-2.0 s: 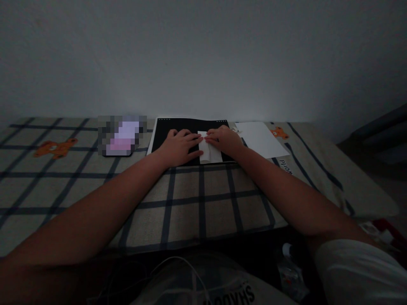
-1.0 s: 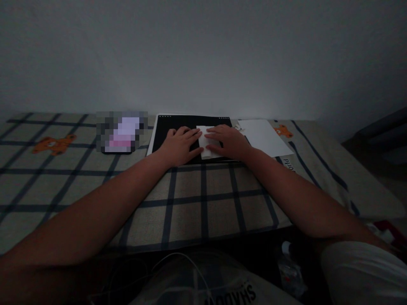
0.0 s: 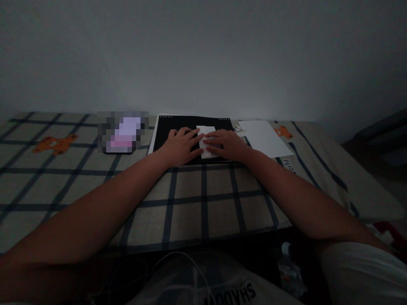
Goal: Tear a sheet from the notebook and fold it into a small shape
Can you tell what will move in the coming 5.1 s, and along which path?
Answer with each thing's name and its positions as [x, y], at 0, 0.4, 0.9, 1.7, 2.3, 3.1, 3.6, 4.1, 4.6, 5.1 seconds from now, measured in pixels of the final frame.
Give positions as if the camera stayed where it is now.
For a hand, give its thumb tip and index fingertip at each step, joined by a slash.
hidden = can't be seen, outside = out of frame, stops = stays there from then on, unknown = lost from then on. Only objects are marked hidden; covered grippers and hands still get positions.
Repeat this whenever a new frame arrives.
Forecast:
left hand: [203, 150]/[206, 135] [203, 150]/[208, 136] [203, 150]/[207, 137] [204, 153]/[207, 136] [204, 154]/[207, 136] [205, 157]/[208, 140] stops
right hand: [207, 149]/[203, 144] [208, 151]/[203, 144] [210, 152]/[211, 152] [211, 158]/[216, 160] [210, 151]/[213, 153] [210, 147]/[213, 149] [209, 142]/[211, 144] [211, 139]/[210, 139] [211, 140]/[208, 137] [212, 139]/[210, 135]

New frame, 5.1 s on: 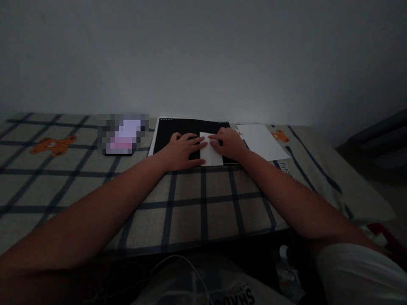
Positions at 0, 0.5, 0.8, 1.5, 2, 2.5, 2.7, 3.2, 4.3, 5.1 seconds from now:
small folded white paper: [211, 149] [211, 152] [210, 152] [210, 150] [210, 149] [209, 150] [209, 146] [214, 135] [214, 161] [214, 152]
left hand: [204, 161]/[209, 144] [204, 161]/[205, 146] [204, 159]/[204, 137] [203, 158]/[203, 140] [204, 159]/[202, 141] [202, 157]/[203, 141] [200, 155]/[202, 144] [195, 142]/[199, 137] [204, 165]/[213, 159] [205, 170]/[209, 150]
right hand: [211, 142]/[209, 138] [209, 146]/[205, 139] [208, 149]/[203, 144] [207, 154]/[201, 141] [209, 169]/[201, 141] [209, 172]/[200, 145] [210, 163]/[203, 149] [221, 130]/[217, 134] [213, 141]/[210, 138] [215, 144]/[211, 130]

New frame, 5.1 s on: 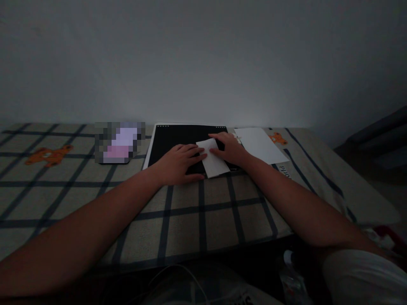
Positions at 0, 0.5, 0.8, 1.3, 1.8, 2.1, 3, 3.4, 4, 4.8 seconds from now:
right hand: [213, 149]/[208, 135] [212, 148]/[211, 136] [213, 148]/[211, 136] [213, 151]/[210, 138] [214, 149]/[207, 136] [216, 150]/[208, 138] [207, 149]/[201, 137] [208, 149]/[201, 140] [207, 152]/[199, 144] [206, 153]/[201, 147]

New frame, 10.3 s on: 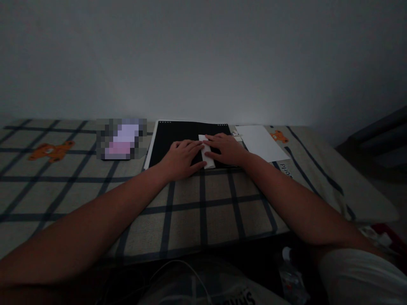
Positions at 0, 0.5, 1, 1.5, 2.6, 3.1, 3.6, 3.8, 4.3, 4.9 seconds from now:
right hand: [206, 154]/[202, 142] [207, 155]/[202, 145] [209, 168]/[201, 145] [208, 150]/[202, 146] [211, 150]/[210, 151] [209, 145]/[210, 146] [209, 143]/[211, 145] [210, 143]/[209, 143] [210, 143]/[208, 136] [210, 147]/[210, 147]

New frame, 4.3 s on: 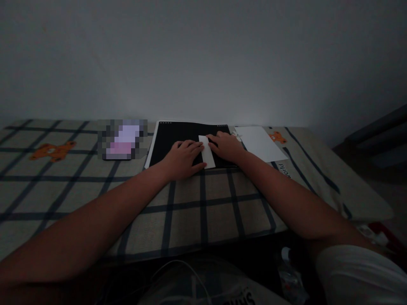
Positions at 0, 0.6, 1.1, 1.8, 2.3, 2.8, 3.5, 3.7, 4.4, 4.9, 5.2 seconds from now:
small folded white paper: [207, 152] [207, 151] [206, 151] [206, 152] [207, 152] [205, 151] [209, 144] [210, 144] [205, 139] [204, 154] [204, 153]
left hand: [206, 164]/[205, 147] [206, 164]/[205, 147] [206, 164]/[205, 147] [205, 164]/[204, 147] [205, 164]/[204, 147] [205, 163]/[202, 143] [204, 162]/[205, 149] [203, 162]/[204, 149] [196, 151]/[202, 146] [201, 158]/[201, 155] [202, 158]/[200, 155]
right hand: [210, 144]/[208, 137] [210, 147]/[210, 147] [212, 158]/[215, 160] [215, 171]/[220, 173] [209, 157]/[208, 154] [208, 155]/[206, 146] [206, 155]/[205, 141] [210, 153]/[207, 139] [217, 141]/[210, 135] [210, 153]/[204, 150] [210, 157]/[207, 154]

